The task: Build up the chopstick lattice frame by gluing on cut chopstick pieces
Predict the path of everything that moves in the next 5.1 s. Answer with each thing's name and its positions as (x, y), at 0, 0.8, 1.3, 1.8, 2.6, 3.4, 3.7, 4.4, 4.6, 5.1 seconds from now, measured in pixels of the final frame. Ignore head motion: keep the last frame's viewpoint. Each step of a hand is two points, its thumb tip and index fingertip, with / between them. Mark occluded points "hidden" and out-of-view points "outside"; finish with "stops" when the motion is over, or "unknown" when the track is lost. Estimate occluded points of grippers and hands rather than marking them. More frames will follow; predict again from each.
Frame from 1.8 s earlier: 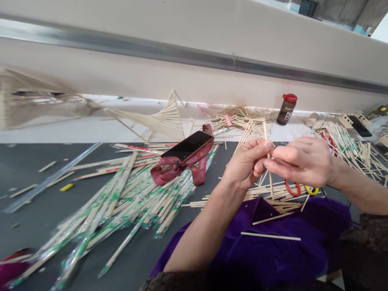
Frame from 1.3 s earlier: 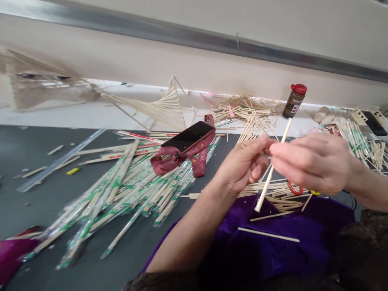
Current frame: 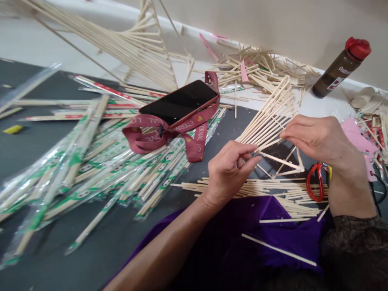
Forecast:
cut chopstick piece: (269, 144) (270, 145) (272, 145) (272, 144) (283, 140) (280, 139) (278, 140) stops

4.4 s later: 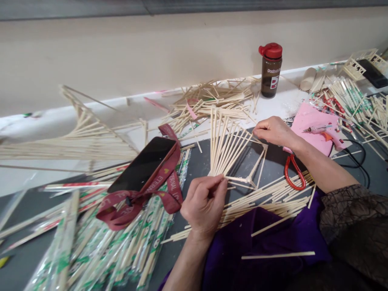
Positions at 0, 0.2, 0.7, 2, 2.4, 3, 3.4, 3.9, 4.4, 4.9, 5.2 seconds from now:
right hand: (258, 133)/(258, 141) (257, 132)/(256, 140) (254, 132)/(258, 141) (255, 136)/(251, 139) (256, 137)/(250, 139) (254, 136)/(249, 137) (253, 136)/(253, 139) (255, 138)/(253, 142) stops

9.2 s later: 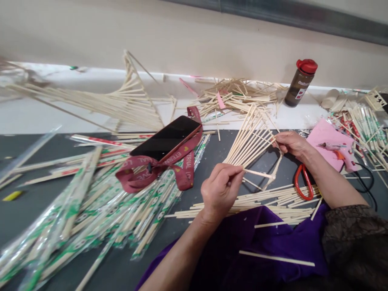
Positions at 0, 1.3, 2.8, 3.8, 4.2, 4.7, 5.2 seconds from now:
left hand: (241, 170)/(242, 170) (240, 171)/(241, 171) (243, 173)/(244, 173) (246, 178)/(247, 176) (245, 175)/(247, 175) (246, 177)/(244, 174) (243, 176)/(245, 175)

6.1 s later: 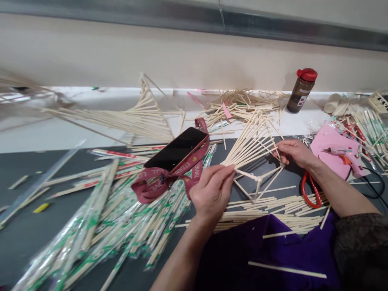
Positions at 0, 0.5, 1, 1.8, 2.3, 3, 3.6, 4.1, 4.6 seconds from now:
cut chopstick piece: (255, 158) (247, 152) (243, 161) (242, 164) stops
chopstick lattice frame: (254, 151) (247, 151) (243, 157) stops
left hand: (231, 172)/(234, 168) (219, 152)/(220, 149) (216, 219)/(211, 214) (259, 179)/(250, 169) (259, 172)/(255, 167) (260, 172)/(258, 167) stops
right hand: (277, 146)/(273, 152) (271, 154)/(270, 162) (267, 165)/(267, 170) (266, 171)/(266, 175) (267, 172)/(264, 174) (279, 152)/(274, 153) (344, 162)/(340, 165) (354, 162)/(351, 159) (354, 162)/(357, 165)

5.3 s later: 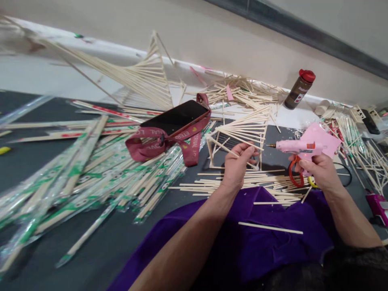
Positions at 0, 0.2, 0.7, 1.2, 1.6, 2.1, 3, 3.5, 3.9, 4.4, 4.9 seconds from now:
pink hot glue gun: (299, 149) (294, 149) (291, 152) (290, 153) (290, 154) (290, 154) (317, 144) (321, 143) (325, 142) stops
right hand: (298, 162)/(295, 161) (293, 162)/(290, 162) (292, 164)/(291, 170) (291, 164)/(291, 167) (291, 165)/(288, 159) (291, 165)/(289, 163) (316, 164)/(310, 148) unknown

